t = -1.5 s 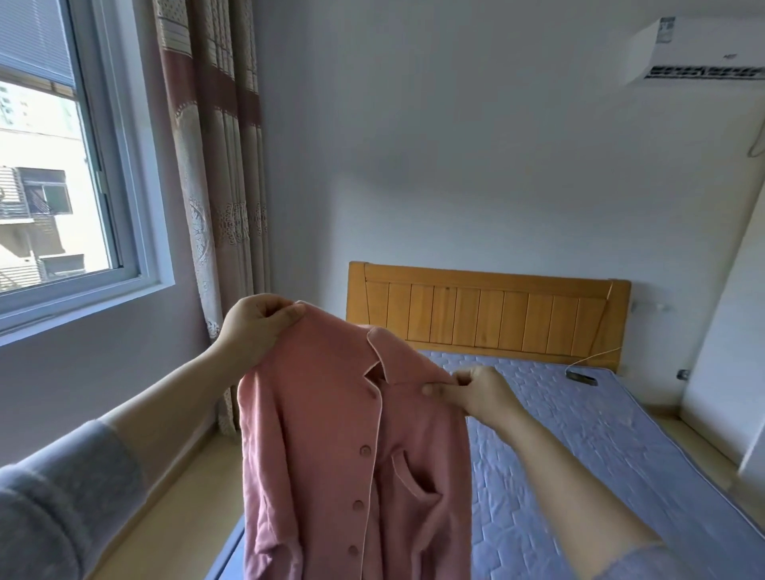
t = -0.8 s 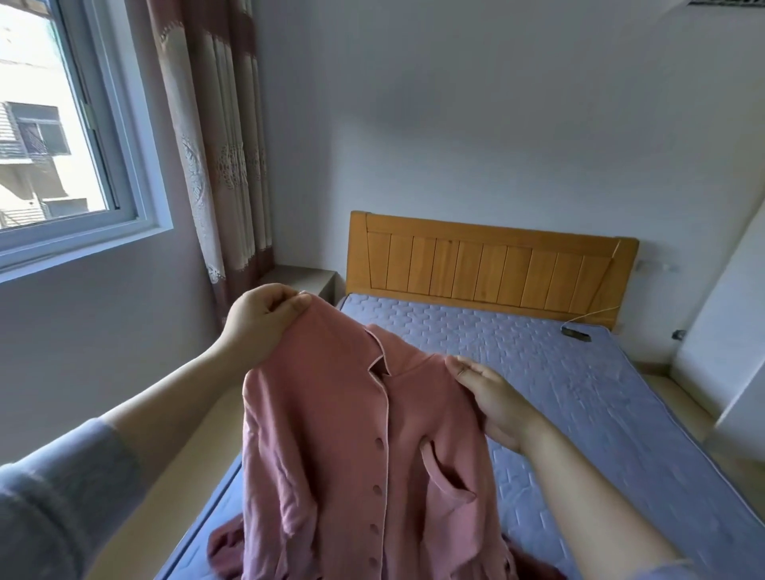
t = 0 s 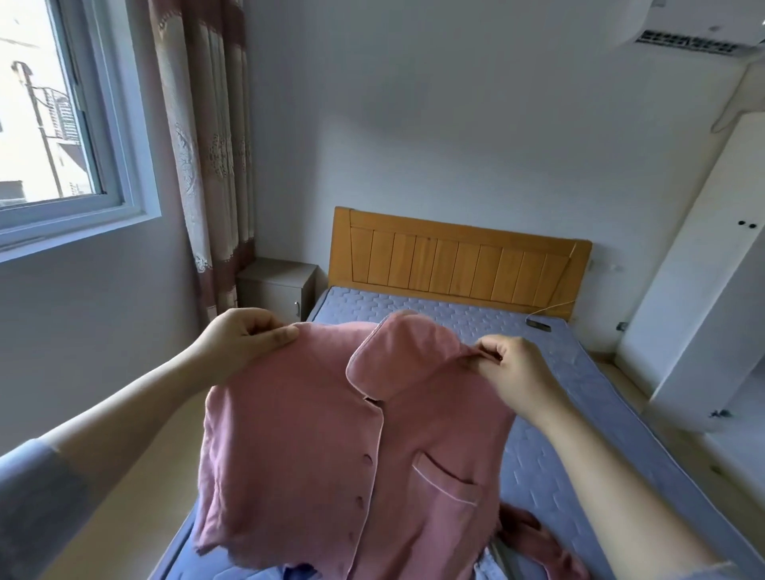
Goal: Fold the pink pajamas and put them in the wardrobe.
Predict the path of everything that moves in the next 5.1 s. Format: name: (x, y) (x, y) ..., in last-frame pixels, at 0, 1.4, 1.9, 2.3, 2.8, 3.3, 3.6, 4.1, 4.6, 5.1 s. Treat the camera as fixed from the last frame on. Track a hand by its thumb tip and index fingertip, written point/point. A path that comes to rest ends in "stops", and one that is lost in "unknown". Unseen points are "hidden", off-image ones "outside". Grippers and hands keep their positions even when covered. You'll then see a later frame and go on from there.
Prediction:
pink pajama shirt: (356, 466) (393, 522) (382, 488) (383, 507) (383, 513) (383, 520) (378, 532) (367, 507) (350, 503) (351, 492)
left hand: (300, 330)/(288, 346) (337, 442)/(339, 444) (346, 417)/(342, 421) (347, 439)/(347, 441) (347, 444)/(342, 437) (332, 470)/(332, 464) (293, 519)/(283, 510) (285, 541)/(271, 541) (251, 493)/(251, 490) (246, 491)/(243, 483)
right hand: (458, 357)/(464, 369) (453, 460)/(476, 468) (434, 432)/(445, 441) (429, 451)/(435, 461) (433, 460)/(438, 455) (402, 486)/(398, 478) (367, 513)/(362, 508) (313, 492)/(310, 483) (301, 470)/(304, 469) (288, 473)/(293, 467)

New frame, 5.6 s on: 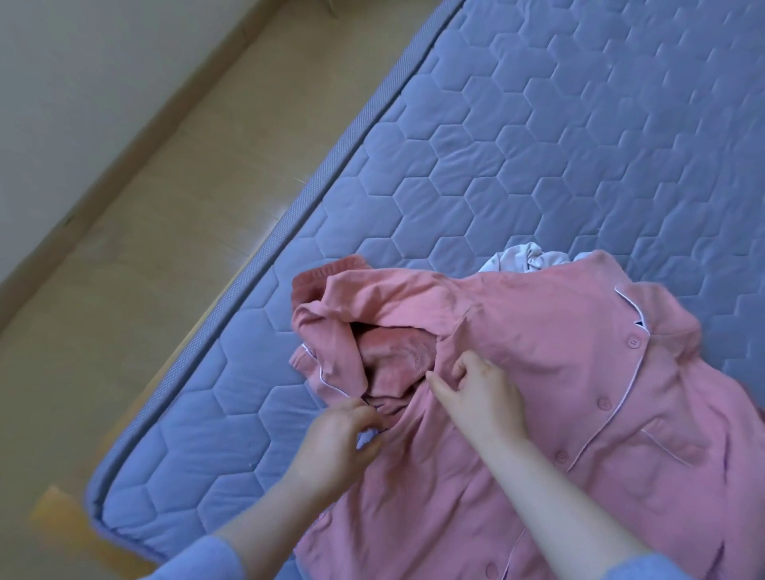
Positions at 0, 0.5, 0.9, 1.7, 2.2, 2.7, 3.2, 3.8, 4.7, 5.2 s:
pink pajama shirt: (550, 425) (557, 437) (558, 441) (531, 436) (520, 489) (553, 504) (568, 521) (613, 494) (655, 485) (597, 478)
left hand: (378, 434)/(381, 429) (379, 441)/(375, 436) (371, 443)/(369, 440) (351, 502)/(341, 501) (284, 543)/(265, 573) (315, 526)/(310, 540) (548, 532)/(549, 542) (740, 438)/(756, 421) outside (717, 549)/(706, 531)
right hand: (429, 372)/(456, 376) (447, 353)/(463, 379) (461, 355)/(481, 383) (413, 356)/(412, 352) (408, 454)/(411, 414) (460, 521)/(456, 485) outside outside outside outside

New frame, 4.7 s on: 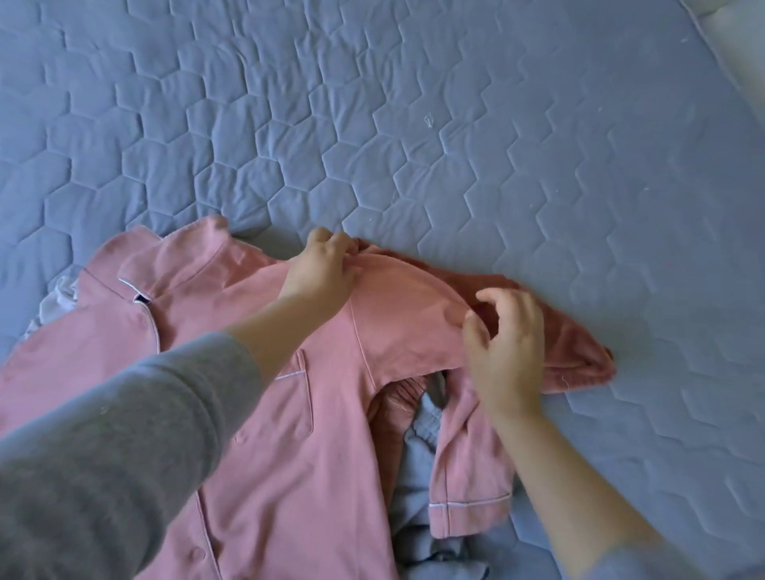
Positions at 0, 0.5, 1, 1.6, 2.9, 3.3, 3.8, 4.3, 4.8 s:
pink pajama shirt: (233, 442) (183, 486) (178, 503) (192, 505) (273, 439) (320, 421) (359, 397) (390, 404) (534, 375)
left hand: (352, 267)/(352, 252) (362, 425)/(335, 424) (333, 448)/(324, 458) (374, 459)/(364, 444) (449, 336)/(448, 317) (474, 318)/(466, 282) (496, 287)/(491, 285) (554, 300)/(550, 296) (690, 318)/(678, 295)
right hand: (475, 314)/(480, 303) (376, 494)/(369, 497) (329, 579)/outside outside (506, 401)/(497, 417) (618, 359)/(612, 353) (612, 334)/(632, 333) (631, 350)/(622, 366) (761, 328)/(755, 330)

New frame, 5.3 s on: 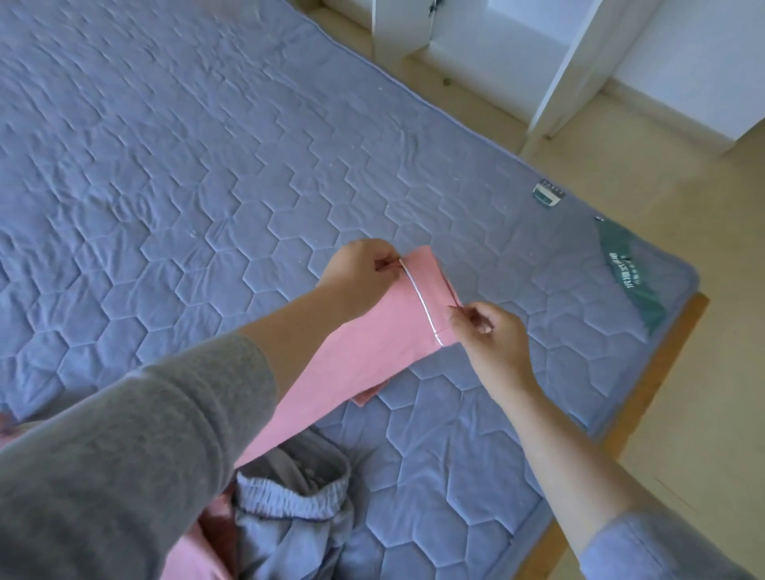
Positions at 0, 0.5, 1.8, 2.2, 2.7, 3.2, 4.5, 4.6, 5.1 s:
pink pajama shirt: (287, 419) outside outside outside outside outside outside outside outside
left hand: (393, 268)/(399, 271) (180, 288)/(189, 302) outside outside outside outside outside outside outside
right hand: (450, 310)/(456, 329) (276, 361)/(281, 388) outside outside outside outside/(1, 497) outside outside outside

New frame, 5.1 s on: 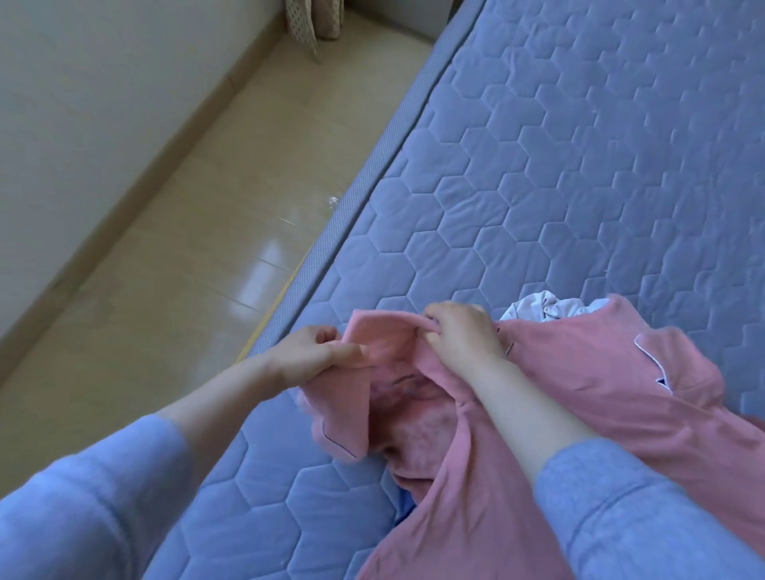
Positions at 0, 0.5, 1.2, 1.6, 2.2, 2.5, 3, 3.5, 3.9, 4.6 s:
pink pajama shirt: (574, 437) (565, 422) (552, 409) (542, 385) (529, 380) (524, 382) (531, 380) (472, 415) (527, 465) outside
left hand: (367, 355)/(353, 361) (327, 355)/(306, 369) (291, 399)/(269, 381) (246, 304)/(212, 279) (267, 287)/(268, 304) (275, 279)/(272, 283) (274, 273)/(267, 272) (316, 291)/(337, 274) (390, 322)/(402, 301) outside
right hand: (428, 326)/(426, 330) (395, 320)/(404, 340) (347, 347)/(349, 334) (355, 280)/(364, 252) (327, 316)/(330, 296) (328, 317)/(328, 300) (332, 321)/(328, 322) (330, 195)/(341, 228) (430, 256)/(431, 254) outside

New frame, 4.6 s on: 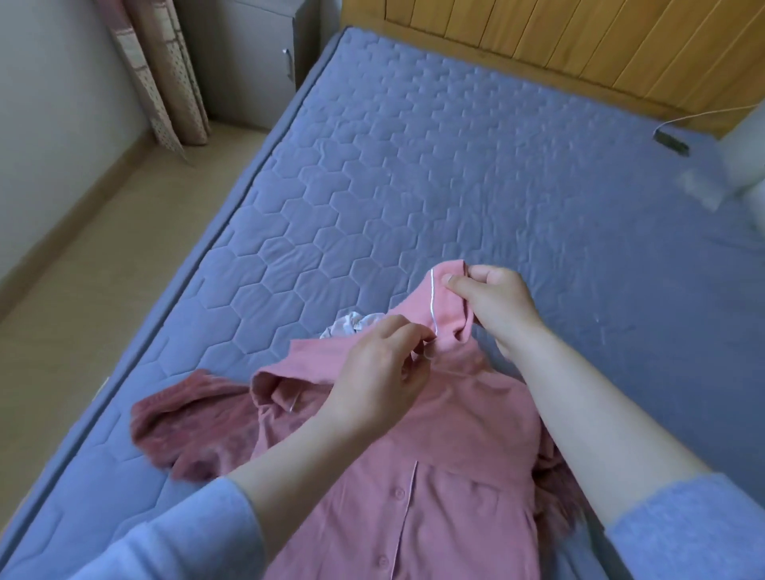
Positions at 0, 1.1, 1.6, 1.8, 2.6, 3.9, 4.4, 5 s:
pink pajama shirt: (412, 466) (413, 481) (403, 465) (401, 465) (398, 461) (402, 462) (401, 536) outside
left hand: (419, 360)/(431, 341) (380, 411)/(370, 395) (310, 396)/(295, 392) (299, 396)/(291, 396) (306, 368)/(302, 348) (363, 360)/(353, 353) (347, 418)/(339, 415) outside/(324, 559)
right hand: (447, 281)/(440, 285) (511, 439)/(524, 422) (477, 413)/(484, 395) (486, 417)/(498, 399) (471, 401)/(478, 371) (481, 390)/(499, 385) (508, 471)/(512, 448) outside

